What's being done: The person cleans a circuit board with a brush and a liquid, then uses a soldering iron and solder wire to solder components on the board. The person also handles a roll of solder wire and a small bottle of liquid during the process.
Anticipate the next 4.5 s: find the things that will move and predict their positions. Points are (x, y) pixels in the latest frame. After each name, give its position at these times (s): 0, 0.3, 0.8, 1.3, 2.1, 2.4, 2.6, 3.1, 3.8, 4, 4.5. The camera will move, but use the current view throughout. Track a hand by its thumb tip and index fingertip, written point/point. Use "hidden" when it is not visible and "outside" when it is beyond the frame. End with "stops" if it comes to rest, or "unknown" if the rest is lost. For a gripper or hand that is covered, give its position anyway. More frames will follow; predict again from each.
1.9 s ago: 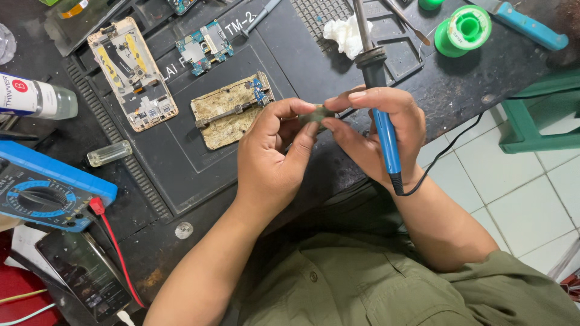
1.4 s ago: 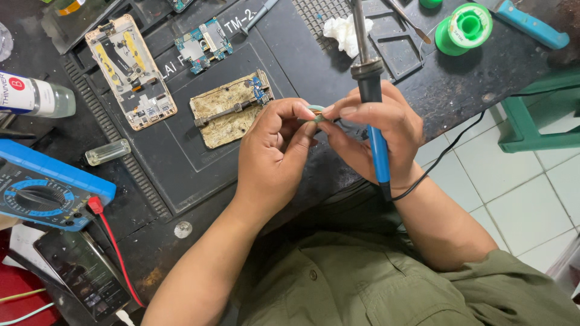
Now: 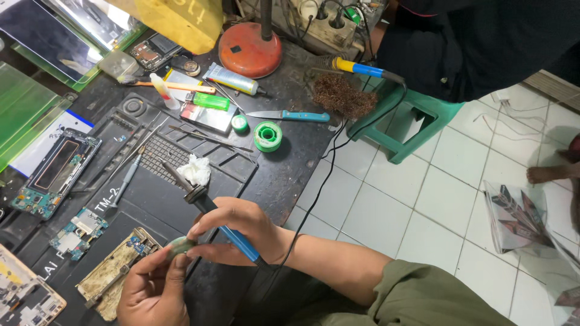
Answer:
blue-handled soldering iron: (209, 207) (210, 207) (205, 211) (201, 215) (198, 220) (200, 223) (210, 210) (205, 212) (209, 203) (211, 201) (203, 220)
left hand: (180, 256)/(165, 248) (180, 252)/(166, 245) (187, 262)/(174, 239) (183, 255)/(175, 253) (183, 259)/(168, 248) (182, 261)/(161, 244) (184, 261)/(165, 243) (186, 261)/(174, 242) (184, 256)/(173, 250) (188, 255)/(177, 251) (186, 258)/(181, 258)
right hand: (195, 255)/(198, 231) (195, 252)/(197, 230) (193, 250)/(196, 233) (194, 247)/(193, 237) (196, 249)/(189, 244) (199, 250)/(188, 247) (196, 246)/(196, 231) (194, 252)/(196, 235) (200, 235)/(202, 218) (202, 232)/(204, 217) (194, 243)/(186, 244)

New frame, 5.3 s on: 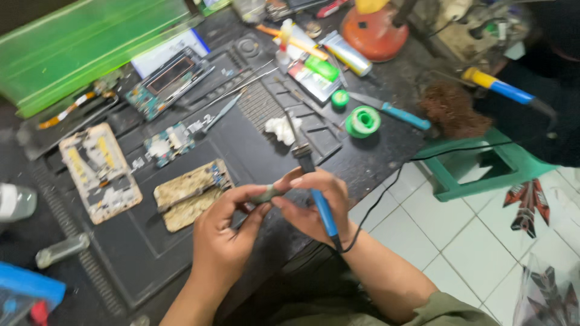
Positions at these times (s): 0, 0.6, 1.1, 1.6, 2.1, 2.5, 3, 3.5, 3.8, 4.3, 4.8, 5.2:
blue-handled soldering iron: (309, 168) (304, 161) (304, 163) (300, 161) (311, 154) (300, 158) (318, 160) (352, 170) (343, 182) (375, 158) (376, 112) (427, 167)
gray-green round desoldering wick reel: (265, 195) (262, 193) (255, 189) (256, 192) (257, 192) (256, 190) (242, 178) (220, 37) (215, 38) (203, 41) hidden hidden
green solder wire spool: (362, 121) (362, 121) (362, 121) (362, 121) (362, 121) (362, 121) (362, 121) (362, 121) (362, 121) (362, 121) (356, 124) (376, 181)
left hand: (264, 208)/(263, 193) (263, 202)/(255, 185) (255, 199)/(248, 180) (252, 197)/(248, 178) (253, 197)/(249, 179) (252, 196)/(247, 178) (240, 184)/(235, 164) (234, 50)/(228, 25) (235, 29)/outside unknown
right hand: (275, 204)/(293, 185) (281, 189)/(291, 178) (276, 201)/(291, 180) (272, 196)/(287, 174) (286, 185)/(299, 169) (273, 200)/(289, 171) (287, 197)/(298, 173) (334, 199)/(338, 184) (325, 203)/(328, 192) (356, 169)/(351, 167) (360, 138)/(361, 119) (377, 208)/(411, 183)

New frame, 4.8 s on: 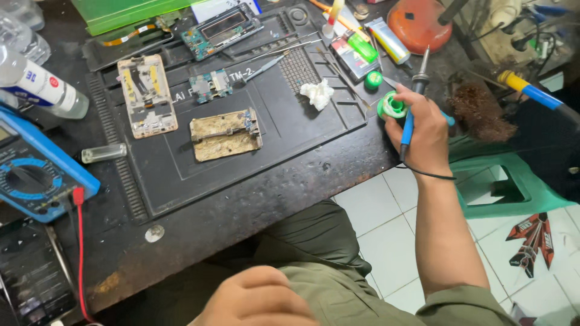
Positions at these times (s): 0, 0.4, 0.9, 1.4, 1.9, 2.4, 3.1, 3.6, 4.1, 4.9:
blue-handled soldering iron: (417, 95) (456, 143) (365, 137) (347, 179) (329, 172) (320, 159) (337, 201) (329, 206) (335, 197) (319, 145)
green solder wire spool: (392, 106) (402, 156) (320, 195) (276, 171) (264, 207) (243, 198) (250, 189) (252, 189) (245, 185) (215, 151)
left hand: (314, 325)/(326, 325) (268, 245)/(273, 225) (313, 198)/(319, 194) (271, 183)/(273, 171) (268, 224)/(271, 193) (263, 193)/(262, 193) (263, 179)/(257, 188) (257, 179)/(259, 186) (254, 174)/(251, 179) (227, 144)/(218, 151)
right hand: (394, 118)/(401, 98) (398, 176)/(438, 155) (339, 206)/(361, 159) (309, 202)/(334, 201) (300, 194)/(318, 197) (288, 184)/(309, 181) (327, 204)/(336, 195) (319, 205)/(329, 201) (328, 198)/(335, 189) (321, 136)/(323, 137)

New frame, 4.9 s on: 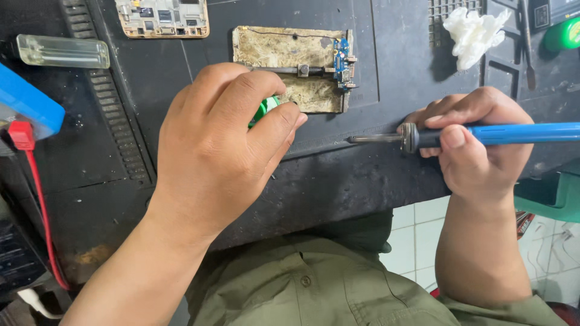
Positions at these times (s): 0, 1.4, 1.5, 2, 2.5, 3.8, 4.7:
blue-handled soldering iron: (435, 138) (407, 180) (431, 177) (422, 173) (416, 175) (416, 173) (419, 170)
green solder wire spool: (266, 110) (282, 110) (294, 114) (314, 110) (314, 110) (305, 110) (303, 109)
left hand: (288, 101)/(275, 117) (306, 98)/(298, 112) (323, 102)/(307, 113) (336, 96)/(322, 110) (338, 97)/(326, 109) (328, 93)/(318, 111) (327, 92)/(316, 109)
right hand: (452, 129)/(444, 124) (401, 178)/(412, 170) (431, 169)/(443, 163) (415, 175)/(428, 164) (402, 178)/(420, 163) (404, 175)/(423, 161) (406, 171)/(425, 162)

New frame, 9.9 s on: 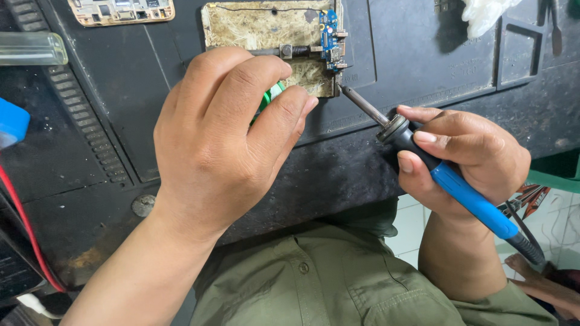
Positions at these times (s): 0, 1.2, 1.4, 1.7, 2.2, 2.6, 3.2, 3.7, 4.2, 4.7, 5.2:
blue-handled soldering iron: (418, 154) (416, 153) (424, 152) (460, 139) (572, 164) outside outside outside (459, 168) (449, 192) (488, 207)
green solder wire spool: (271, 94) (267, 93) (259, 87) (238, 80) (290, 125) (422, 38) (410, 50) stops
small green-lidded jar: outside outside outside outside outside outside (564, 71) (542, 145) (379, 175) (396, 190) (435, 204)
left hand: (296, 82)/(287, 99) (297, 81)/(288, 92) (291, 76)/(280, 89) (287, 84)/(276, 88) (367, 163)/(359, 127) (435, 90)/(512, 32) outside outside (405, 273)/(339, 217) (378, 205)/(352, 209) (435, 275)/(408, 197)
right hand: (405, 152)/(426, 141) (400, 147)/(421, 140) (410, 155)/(433, 139) (469, 137)/(477, 124) outside/(579, 150) outside outside (526, 176)/outside (381, 178)/(447, 182) (384, 209)/(429, 198) (453, 244)/(458, 192)

